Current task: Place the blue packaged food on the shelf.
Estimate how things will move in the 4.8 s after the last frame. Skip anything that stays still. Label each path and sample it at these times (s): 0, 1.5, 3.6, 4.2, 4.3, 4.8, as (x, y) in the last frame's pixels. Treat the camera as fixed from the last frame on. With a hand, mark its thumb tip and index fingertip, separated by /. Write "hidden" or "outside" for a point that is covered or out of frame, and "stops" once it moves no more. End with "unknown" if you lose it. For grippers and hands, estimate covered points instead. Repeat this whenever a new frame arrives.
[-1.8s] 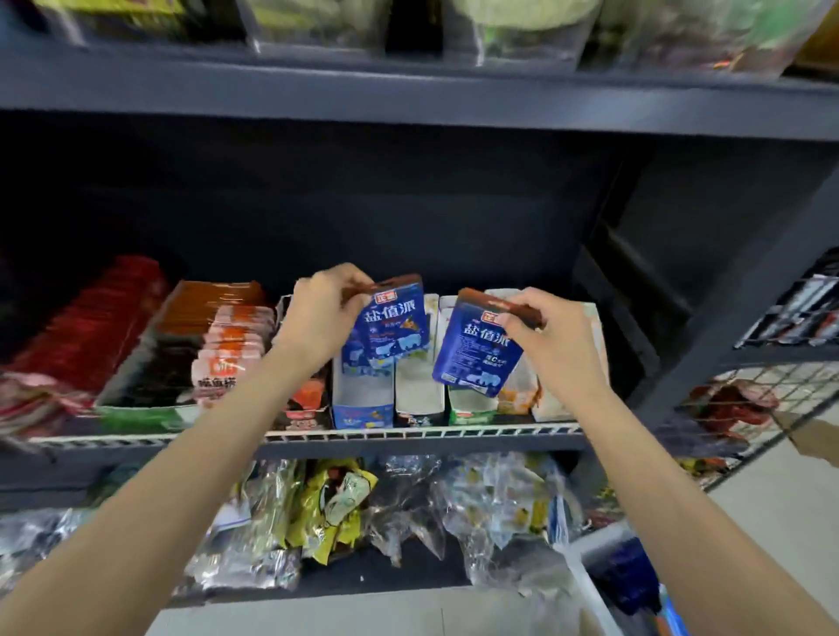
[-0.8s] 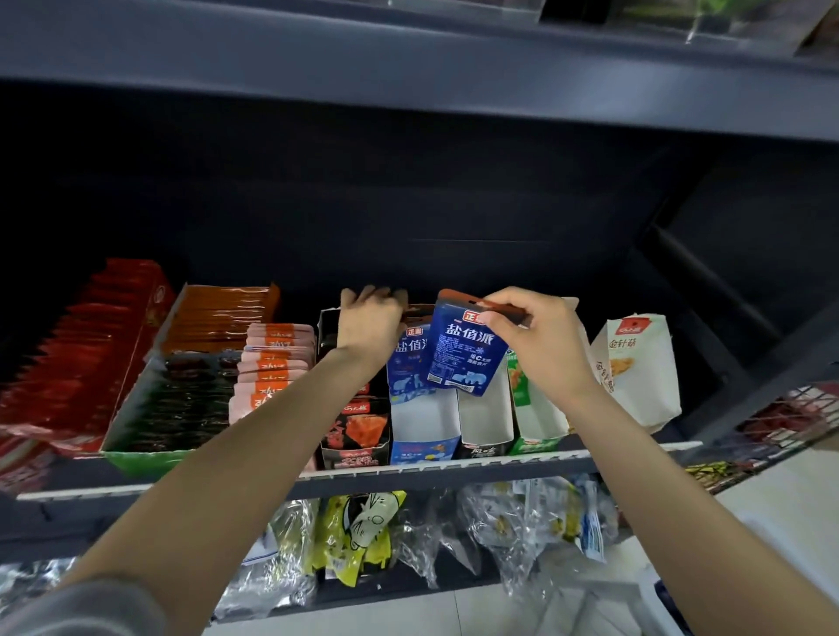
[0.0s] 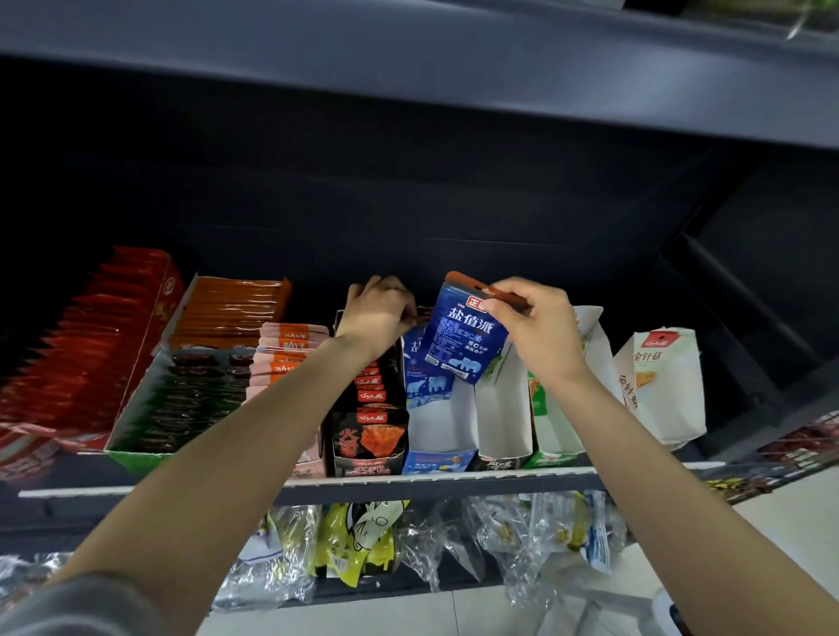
blue snack packet: (468, 328) (439, 370) stops
blue snack packet: hidden hidden outside outside outside (616, 521)
blue snack packet: hidden hidden outside outside outside (642, 499)
left hand: (414, 314)/(414, 308) (433, 343)/(432, 327) outside outside outside (614, 481)/(606, 474)
right hand: (483, 295)/(487, 291) (478, 347)/(470, 329) outside outside outside (709, 528)/(743, 506)

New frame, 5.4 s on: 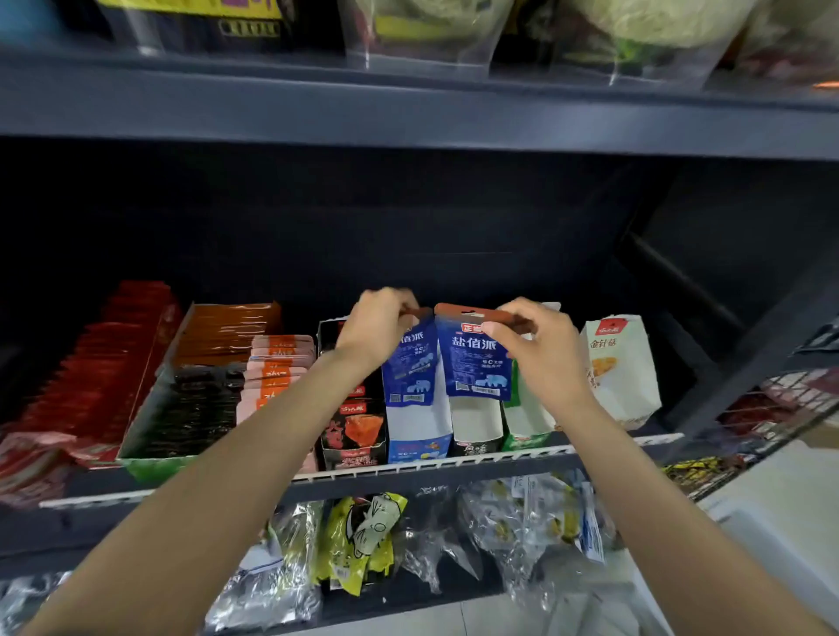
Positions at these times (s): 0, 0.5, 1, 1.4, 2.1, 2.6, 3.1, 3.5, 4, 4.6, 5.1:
blue snack packet: (475, 353) (468, 352) (417, 336) (415, 373) (399, 374) (399, 374) (399, 374) (399, 374) (399, 374) (399, 374) hidden
blue snack packet: hidden hidden hidden hidden hidden outside outside outside outside (720, 514) (458, 369)
blue snack packet: hidden hidden hidden hidden hidden hidden outside outside outside (801, 565) (553, 379)
left hand: (412, 314)/(415, 312) (394, 331)/(410, 306) (355, 311)/(374, 296) (385, 338)/(397, 328) (461, 364)/(469, 352) (747, 597)/(746, 584) outside outside (806, 624)/(805, 618) (666, 457)/(656, 451) (416, 323)/(410, 320)
right hand: (484, 319)/(489, 323) (485, 319)/(490, 320) (428, 304)/(429, 305) (425, 342)/(423, 336) (502, 375)/(496, 360) outside outside outside outside (808, 547)/(799, 532) (574, 354)/(569, 356)

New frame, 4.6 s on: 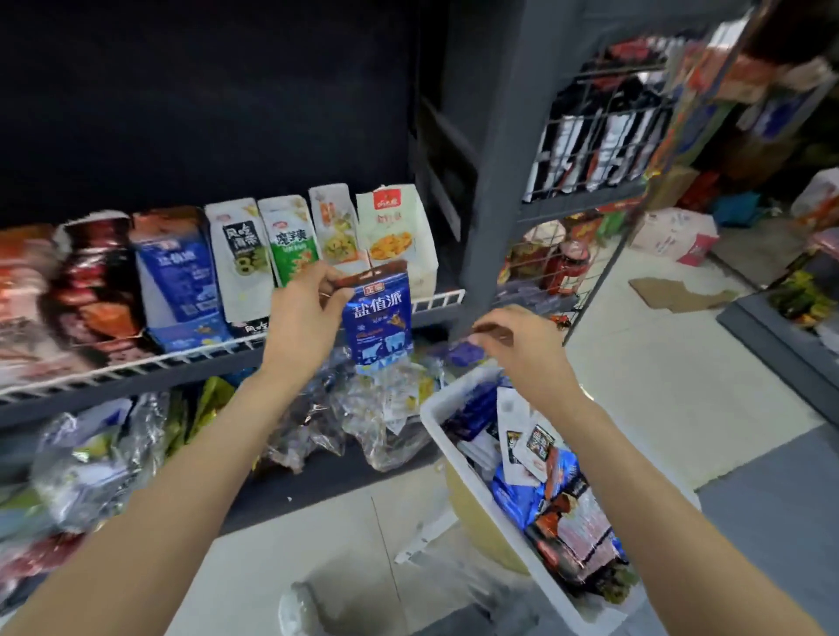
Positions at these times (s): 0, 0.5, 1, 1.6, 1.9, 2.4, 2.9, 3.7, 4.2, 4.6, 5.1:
blue snack packet: (379, 319) (95, 218) (92, 216) (55, 250) (55, 250) (55, 250) hidden hidden hidden hidden hidden
blue snack packet: (465, 353) (239, 229) (185, 212) (155, 233) (143, 239) (157, 241) (180, 279) stops
black and orange snack packet: (579, 527) (579, 527) (579, 527) (579, 527) (579, 527) (579, 527) (579, 527) (579, 527) (579, 527) (584, 515) (586, 507)
blue snack packet: (606, 475) (606, 475) (606, 475) (606, 475) (606, 475) (606, 475) (606, 475) (606, 475) (606, 475) (606, 475) (596, 456)
left hand: (348, 283)/(344, 281) (83, 189)/(81, 188) (108, 181)/(108, 183) (140, 235)/(143, 227) (137, 227)/(148, 223) (136, 234)/(143, 231) (128, 237)/(134, 227) (449, 356)/(457, 348) (529, 489)/(542, 441) (557, 479)/(567, 439) (541, 445)/(542, 437)
right hand: (469, 338)/(471, 329) (246, 199)/(249, 204) (183, 175)/(195, 180) (114, 181)/(149, 204) (156, 200)/(131, 179) (129, 184)/(126, 185) (160, 243)/(158, 233) (494, 396)/(492, 383) (569, 527)/(603, 487) (627, 503)/(618, 489) (626, 497)/(620, 485)

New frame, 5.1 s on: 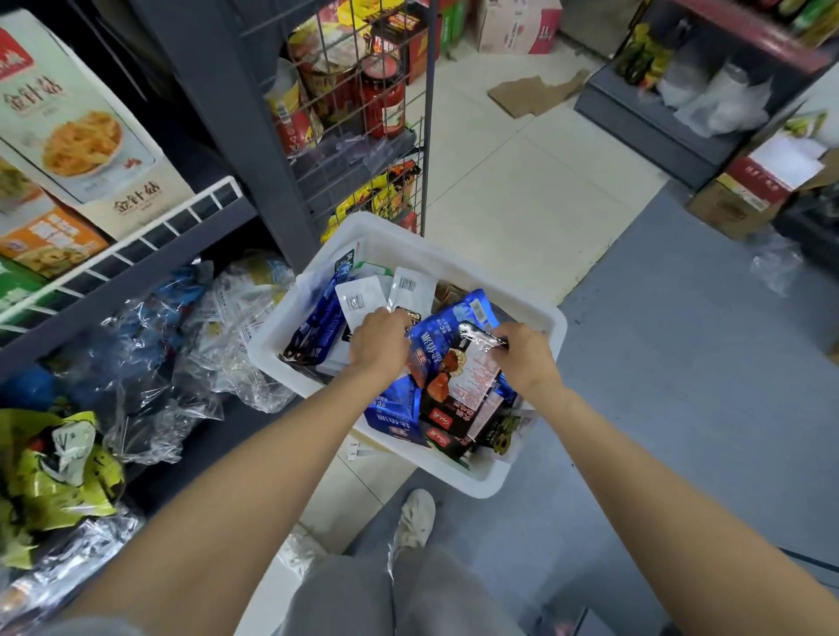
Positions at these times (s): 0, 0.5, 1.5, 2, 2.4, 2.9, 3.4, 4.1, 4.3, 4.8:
black and orange snack packet: (448, 413) (445, 426) (432, 333) (344, 326) outside outside outside outside outside outside
black and orange snack packet: (467, 370) (469, 373) (468, 338) (404, 304) (97, 311) outside outside outside outside outside
left hand: (402, 331)/(404, 320) (440, 415)/(455, 357) (403, 356)/(431, 335) (345, 292)/(344, 289) outside outside outside outside outside outside
right hand: (498, 347)/(492, 335) (496, 401)/(489, 356) (489, 330)/(482, 327) (427, 312)/(435, 311) (140, 352)/(127, 292) outside outside outside outside outside

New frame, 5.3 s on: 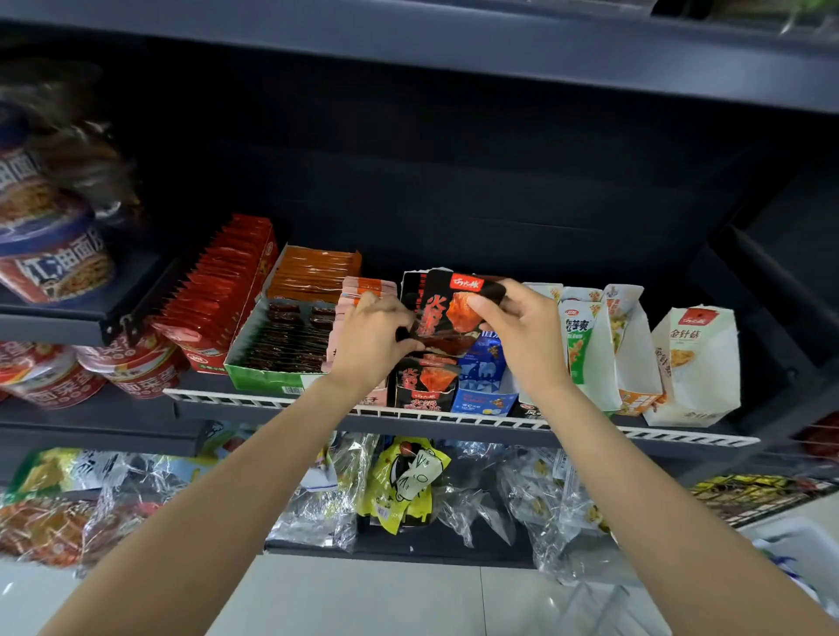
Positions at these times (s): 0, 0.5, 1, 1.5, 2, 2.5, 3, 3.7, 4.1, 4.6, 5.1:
black and orange snack packet: (452, 313) (435, 348) (432, 347) (431, 354) (452, 363) (476, 373) hidden hidden hidden hidden hidden
blue snack packet: outside outside outside outside outside outside outside outside outside (671, 390) (512, 306)
blue snack packet: outside outside outside outside outside outside outside outside outside (800, 453) (612, 345)
left hand: (422, 340)/(409, 330) (411, 338)/(406, 341) (407, 332)/(404, 334) (401, 343)/(401, 348) (468, 345)/(465, 331) (777, 598)/(773, 589) outside outside outside/(837, 553) (641, 347)/(637, 347) (486, 263)/(488, 264)
right hand: (469, 297)/(467, 295) (452, 337)/(450, 339) (459, 336)/(462, 333) (455, 355)/(456, 345) (507, 361)/(502, 351) outside outside outside outside (782, 414)/(775, 412) (614, 312)/(609, 306)

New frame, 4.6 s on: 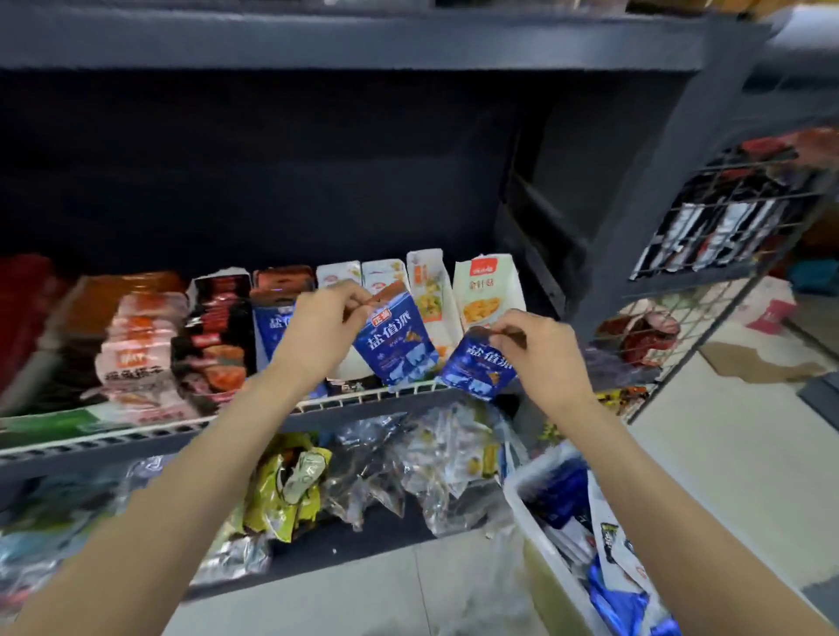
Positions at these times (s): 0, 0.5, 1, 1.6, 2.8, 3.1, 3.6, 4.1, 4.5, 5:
blue snack packet: (393, 336) (242, 287) (261, 331) (261, 354) hidden hidden hidden hidden hidden hidden
blue snack packet: (481, 363) (327, 306) (277, 291) (255, 306) (296, 344) hidden hidden hidden hidden hidden
blue snack packet: (619, 614) (619, 614) (619, 614) (619, 614) (619, 614) (619, 614) (632, 627) (630, 588) (632, 602) (649, 555)
blue snack packet: outside outside outside outside outside outside outside outside (802, 618) (764, 562)
left hand: (367, 303)/(370, 304) (235, 254)/(240, 256) (271, 291)/(278, 287) (226, 298)/(249, 282) (539, 474)/(539, 461) (641, 582)/(644, 533) outside/(641, 611) (628, 555)/(641, 551) (646, 575)/(651, 561) (658, 502)/(655, 500)
right hand: (493, 334)/(489, 334) (349, 277)/(346, 272) (296, 262)/(298, 259) (257, 275)/(253, 272) (614, 531)/(609, 519) (714, 634)/(722, 599) (758, 634)/(734, 611) (755, 590)/(742, 579) (773, 568)/(780, 574) (699, 603)/(688, 523)

